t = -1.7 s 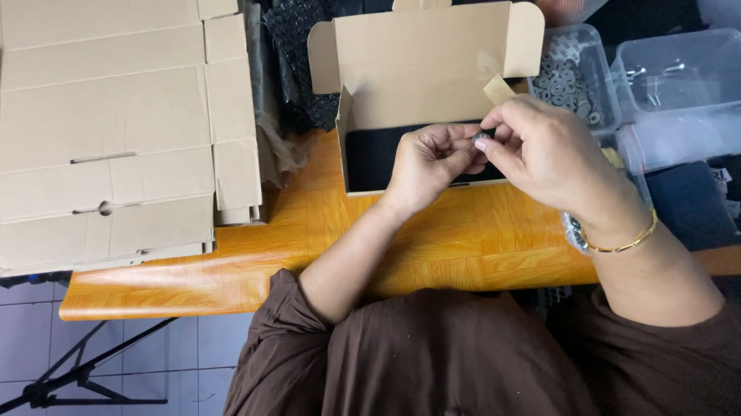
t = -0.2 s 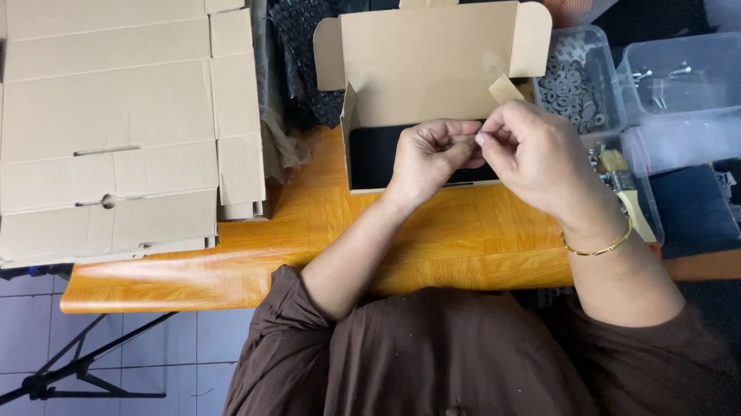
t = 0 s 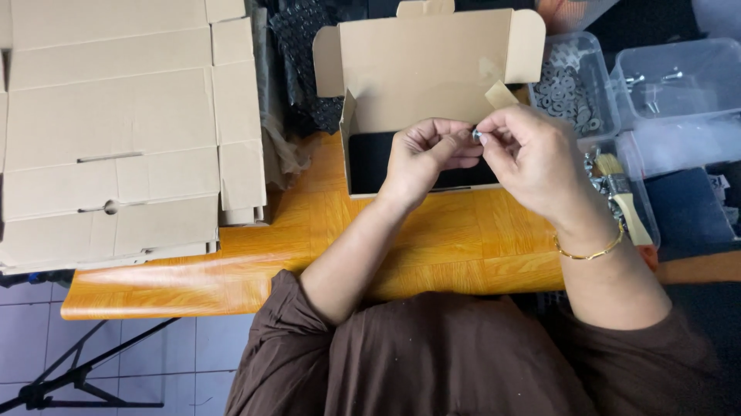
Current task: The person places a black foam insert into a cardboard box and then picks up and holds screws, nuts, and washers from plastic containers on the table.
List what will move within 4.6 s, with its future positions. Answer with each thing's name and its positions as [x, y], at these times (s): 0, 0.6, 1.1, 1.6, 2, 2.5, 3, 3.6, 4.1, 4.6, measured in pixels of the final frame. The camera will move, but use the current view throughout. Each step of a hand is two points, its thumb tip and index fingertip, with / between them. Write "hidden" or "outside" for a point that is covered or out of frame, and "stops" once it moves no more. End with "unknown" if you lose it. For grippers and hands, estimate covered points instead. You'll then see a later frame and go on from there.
silver bolt with washer and nut: [476, 135] [481, 134] [479, 135] [477, 131] [464, 122] [450, 120] [448, 119] [445, 118] [448, 121] [439, 116]
left hand: [466, 130]/[471, 123] [470, 130]/[475, 127] [466, 121]/[473, 126] [469, 126]/[472, 129] [455, 120]/[455, 125] [443, 113]/[441, 119] [443, 112]/[440, 118] [439, 113]/[436, 121] [443, 113]/[440, 121] [436, 109]/[434, 115]
right hand: [483, 131]/[481, 129] [486, 133]/[481, 125] [484, 133]/[488, 132] [480, 129]/[481, 125] [463, 128]/[471, 118] [451, 119]/[452, 113] [449, 118]/[450, 112] [451, 118]/[459, 120] [456, 123]/[458, 120] [446, 118]/[453, 110]

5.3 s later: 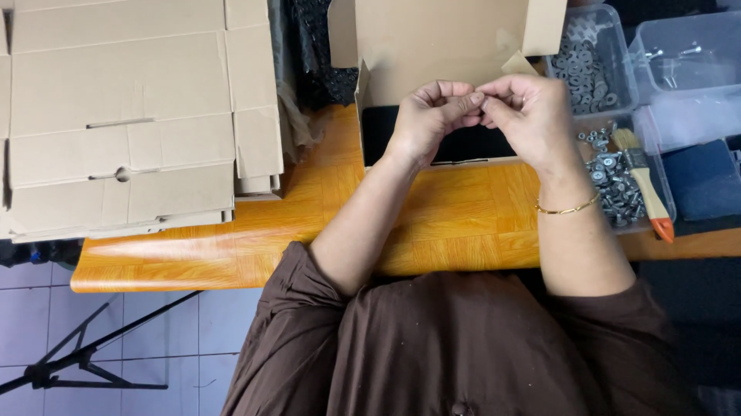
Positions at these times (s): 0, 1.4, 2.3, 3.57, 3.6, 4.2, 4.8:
silver bolt with washer and nut: [479, 97] hidden [443, 146] hidden hidden hidden hidden
left hand: [476, 99]/[470, 91] [433, 127]/[443, 123] [454, 98]/[452, 76] [463, 90]/[462, 84] [463, 89]/[462, 84] [461, 84]/[458, 70] [465, 84]/[458, 79]
right hand: [476, 99]/[473, 92] [478, 121]/[477, 114] [551, 97]/[545, 95] [644, 87]/[646, 91] [645, 91]/[648, 97] [608, 135]/[595, 139] [592, 84]/[580, 72]

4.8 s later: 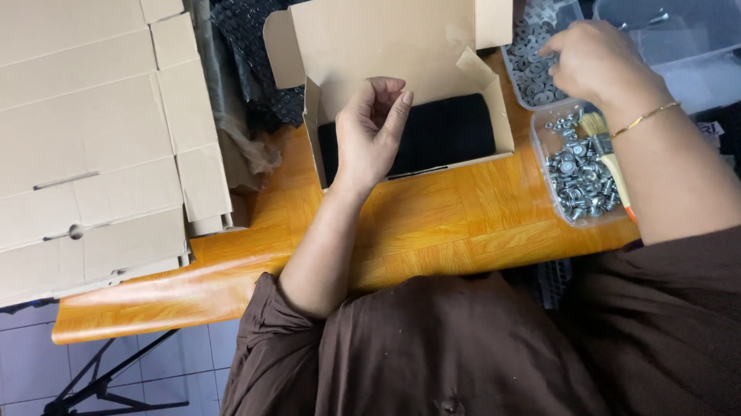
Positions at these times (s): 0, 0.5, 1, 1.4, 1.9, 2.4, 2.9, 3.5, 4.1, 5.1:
silver bolt: [659, 17] [659, 17] [659, 17] [659, 17] hidden hidden hidden [420, 122] [404, 90] [393, 90]
left hand: [408, 96]/[402, 90] [413, 103]/[411, 101] [407, 107]/[405, 105] [408, 112]/[406, 110] [409, 110]/[407, 108] [414, 109]/[414, 109] [409, 109]/[409, 108] [419, 107]/[430, 109] [399, 98]/[403, 93] [383, 87]/[389, 87]
right hand: [557, 69]/[544, 56] [597, 34]/[590, 35] [593, 52]/[604, 35] [651, 12]/[654, 13] [639, 29]/[655, 24] [632, 33]/[652, 31] outside [426, 116]/[427, 109] [482, 78]/[480, 69] [470, 102]/[475, 94]

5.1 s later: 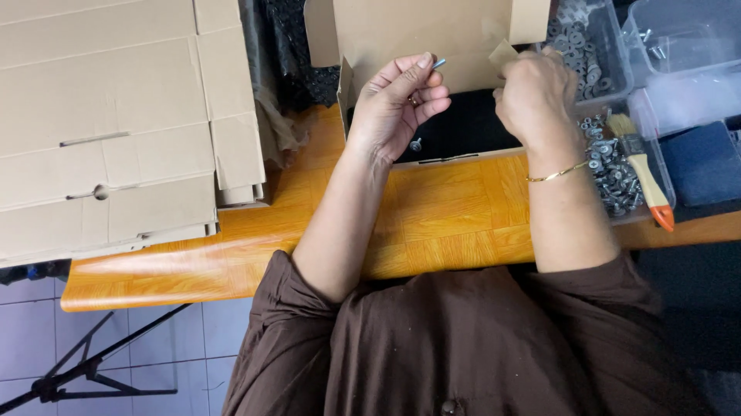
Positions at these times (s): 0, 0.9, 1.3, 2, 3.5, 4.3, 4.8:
silver bolt: [439, 64] [433, 62] [442, 63] [451, 65] [452, 66] [483, 88] [486, 83]
flat metal washer: hidden hidden hidden hidden [598, 52] [479, 83] [476, 81]
left hand: [427, 62]/[431, 64] [430, 67]/[436, 59] [437, 72]/[442, 63] [438, 72]/[445, 66] [440, 75]/[444, 69] [459, 96]/[462, 88] [453, 86]/[475, 74]
right hand: [499, 91]/[505, 84] [563, 83]/[562, 59] [581, 61]/[570, 56] [586, 56]/[573, 60] [596, 45]/[599, 39] [482, 80]/[484, 85] [474, 96]/[471, 92]

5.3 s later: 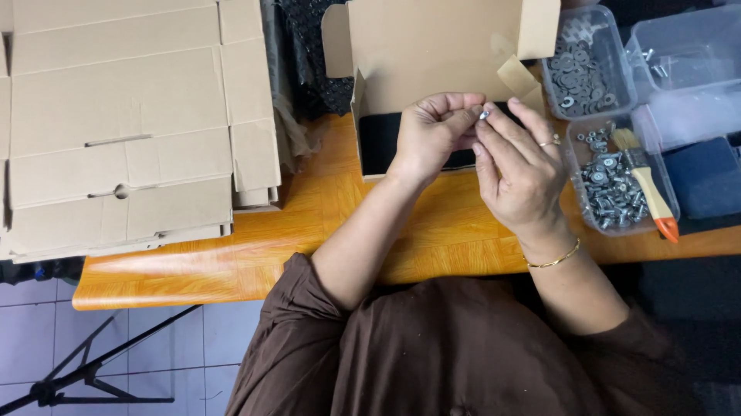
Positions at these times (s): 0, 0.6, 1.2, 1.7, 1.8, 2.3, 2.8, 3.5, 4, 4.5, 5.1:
silver bolt: [483, 114] [475, 104] [466, 98] [466, 98] [468, 100] [450, 89] [455, 96] [455, 98] [450, 98] [448, 99] [458, 99]
flat metal washer: [484, 114] [476, 105] [467, 98] [467, 98] [469, 100] [450, 88] [452, 92] [455, 98] stops
small silver nut: hidden hidden hidden hidden [602, 100] [454, 94] [457, 97] [460, 102] [453, 108] [455, 103] [459, 100]
left hand: [481, 105]/[483, 99] [471, 99]/[475, 90] [461, 93]/[466, 85] [460, 93]/[465, 83] [464, 94]/[467, 85] [447, 87]/[449, 75] [450, 90]/[454, 81] [449, 92]/[454, 87] [444, 89]/[447, 87] [442, 91]/[446, 88] [453, 94]/[457, 84]
right hand: [478, 140]/[477, 121] [611, 165]/[604, 165] [575, 144]/[570, 144] [603, 118]/[597, 117] [601, 97]/[599, 87] [462, 94]/[456, 89] [462, 93]/[460, 87] [464, 94]/[469, 109] [459, 95]/[456, 95] [457, 104]/[458, 101] [467, 97]/[459, 92]

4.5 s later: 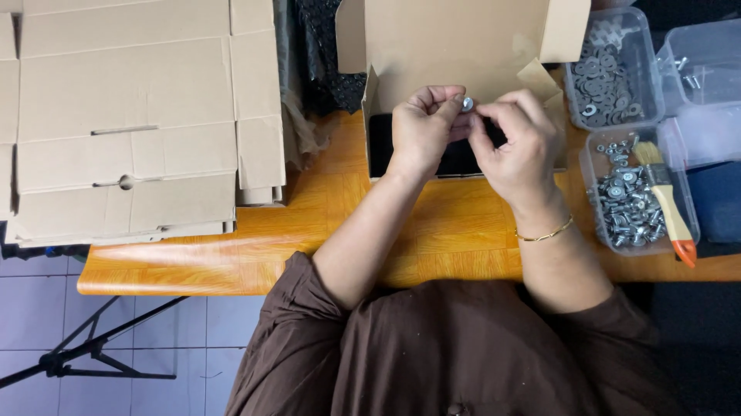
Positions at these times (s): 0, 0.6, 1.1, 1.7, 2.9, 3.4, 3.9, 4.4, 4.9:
silver bolt: [467, 104] [477, 105] [475, 110] [481, 108] [479, 116] [475, 115] [478, 117] stops
flat metal washer: [467, 104] [471, 107] [475, 110] [480, 108] [477, 116] [475, 115] [478, 117] stops
left hand: [461, 95]/[465, 92] [472, 100]/[477, 90] [462, 103]/[470, 93] [483, 109]/[489, 102] [475, 107]/[477, 103] [471, 105]/[472, 102] [473, 110]/[475, 105] stops
right hand: [476, 112]/[478, 109] [488, 106]/[479, 101] [478, 114]/[478, 105] [487, 108]/[491, 109] [481, 115]/[480, 111] [483, 117]/[489, 94] [483, 121]/[491, 100] [492, 118]/[481, 110] [485, 118]/[491, 117]

